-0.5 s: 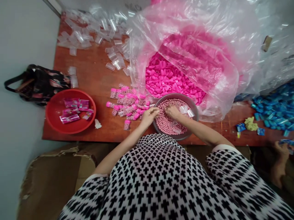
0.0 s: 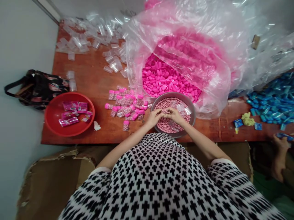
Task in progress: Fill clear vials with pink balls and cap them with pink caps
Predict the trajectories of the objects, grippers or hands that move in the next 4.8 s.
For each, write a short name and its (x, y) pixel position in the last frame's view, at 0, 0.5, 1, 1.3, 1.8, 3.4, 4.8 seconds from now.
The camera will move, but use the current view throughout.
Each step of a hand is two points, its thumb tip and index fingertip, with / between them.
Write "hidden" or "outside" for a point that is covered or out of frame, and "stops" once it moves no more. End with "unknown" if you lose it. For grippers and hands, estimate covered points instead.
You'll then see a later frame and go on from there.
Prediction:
clear plastic vial: (163, 112) (166, 112) (163, 110) (162, 108) (157, 104) (163, 116) (157, 110)
pink cap: hidden hidden hidden hidden hidden (167, 115) (160, 108)
left hand: (163, 114)/(164, 111) (166, 114)/(168, 111) (163, 111)/(166, 110) (162, 109)/(165, 108) (159, 105)/(161, 103) unknown
right hand: (164, 116)/(164, 112) (170, 114)/(165, 110) (166, 113)/(162, 109) (167, 114)/(168, 113) (165, 85)/(165, 86) (167, 118)/(167, 114) (157, 117)/(159, 104)

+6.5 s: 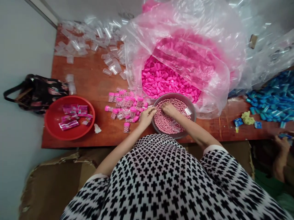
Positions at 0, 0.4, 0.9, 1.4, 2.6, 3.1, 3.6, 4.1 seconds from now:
clear plastic vial: (160, 108) (159, 111) (165, 113) (157, 114) (158, 109) (157, 104) (160, 109) (160, 112)
pink cap: hidden hidden hidden hidden hidden (163, 92) (161, 106) (162, 110)
left hand: (156, 111)/(157, 108) (157, 113)/(158, 107) (165, 115)/(166, 110) (159, 114)/(158, 112) (159, 110)/(161, 107) (157, 105)/(159, 103) (161, 111)/(163, 108) (162, 115)/(164, 112)
right hand: (163, 109)/(163, 110) (163, 114)/(161, 111) (168, 116)/(165, 110) (163, 117)/(162, 117) (169, 84)/(168, 81) (164, 93)/(163, 90) (165, 111)/(163, 107) (165, 116)/(164, 114)

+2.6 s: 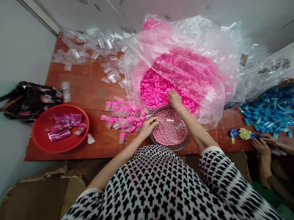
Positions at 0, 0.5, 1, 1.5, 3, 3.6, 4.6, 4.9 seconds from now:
pink cap: hidden (163, 105) (160, 119) (161, 124) (158, 120) hidden hidden hidden
left hand: (158, 122)/(159, 119) (156, 118)/(158, 114) (159, 124)/(162, 121) (160, 129)/(163, 125) (159, 124)/(157, 123) (136, 114)/(136, 110) (150, 126)/(151, 123) (152, 126)/(153, 121)
right hand: (168, 96)/(167, 93) (163, 106)/(162, 102) (164, 125)/(162, 121) (164, 131)/(163, 128) (155, 128)/(156, 116) (182, 105)/(182, 104) (159, 124)/(158, 124) (160, 126)/(160, 123)

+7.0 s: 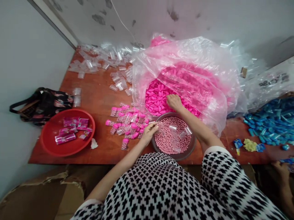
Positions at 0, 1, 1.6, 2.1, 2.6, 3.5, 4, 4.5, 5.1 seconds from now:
clear plastic vial: (156, 125) (164, 133) (165, 134) (162, 133) (142, 138) (142, 138) (142, 138) (142, 138) hidden
pink cap: hidden (168, 133) (169, 135) (166, 132) (144, 134) (144, 134) (144, 134) (144, 134) hidden
clear plastic vial: hidden hidden hidden hidden hidden hidden (162, 134) (168, 133) (158, 130)
left hand: (158, 126)/(159, 123) (164, 136)/(166, 133) (166, 137)/(166, 132) (163, 134)/(165, 131) (140, 123)/(139, 117) (162, 135)/(161, 130) (160, 136)/(161, 129) (168, 136)/(169, 130) (160, 132)/(162, 128)
right hand: (168, 99)/(168, 99) (168, 137)/(164, 132) (178, 138)/(172, 133) (167, 131)/(164, 132) (165, 132)/(165, 127) (167, 129)/(166, 130) (165, 137)/(163, 134) (171, 136)/(169, 134) (165, 137)/(163, 139)

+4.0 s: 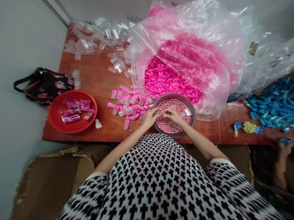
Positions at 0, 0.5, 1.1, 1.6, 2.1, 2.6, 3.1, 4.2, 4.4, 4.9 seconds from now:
clear plastic vial: (161, 113) (167, 111) (156, 108) (161, 109) (156, 102) (162, 105) (163, 112) (162, 113) (159, 118) (145, 105)
pink cap: hidden hidden hidden hidden hidden (165, 102) (167, 111) (167, 113) (163, 118) (150, 104)
left hand: (159, 115)/(160, 109) (166, 114)/(168, 109) (159, 110)/(161, 107) (162, 111)/(164, 107) (157, 102)/(159, 100) (162, 107)/(164, 103) (166, 113)/(167, 111) (164, 114)/(166, 112) (162, 119)/(165, 118) (147, 108)/(147, 104)
right hand: (163, 116)/(162, 113) (169, 113)/(167, 111) (164, 117)/(163, 120) (173, 94)/(170, 92) (175, 81)/(176, 82) (166, 102)/(164, 99) (168, 113)/(168, 114) (169, 113)/(165, 112) (164, 118)/(163, 117) (168, 107)/(170, 109)

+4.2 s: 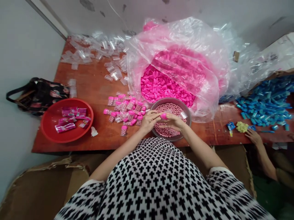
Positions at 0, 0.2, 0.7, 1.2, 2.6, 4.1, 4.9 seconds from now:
clear plastic vial: (159, 117) (156, 121) (142, 110) hidden hidden hidden hidden
pink cap: (164, 117) (160, 122) (146, 109) hidden hidden hidden hidden
clear plastic vial: hidden hidden hidden hidden (163, 115) (156, 109) (160, 106)
left hand: (160, 118)/(162, 116) (159, 122)/(161, 122) (144, 113)/(144, 109) (149, 116)/(150, 111) (162, 117)/(163, 113) (158, 109)/(159, 109) (160, 107)/(162, 105)
right hand: (165, 116)/(162, 115) (161, 122)/(160, 121) (164, 111)/(166, 112) (161, 112)/(160, 111) (165, 116)/(163, 113) (168, 92)/(170, 90) (164, 105)/(162, 102)

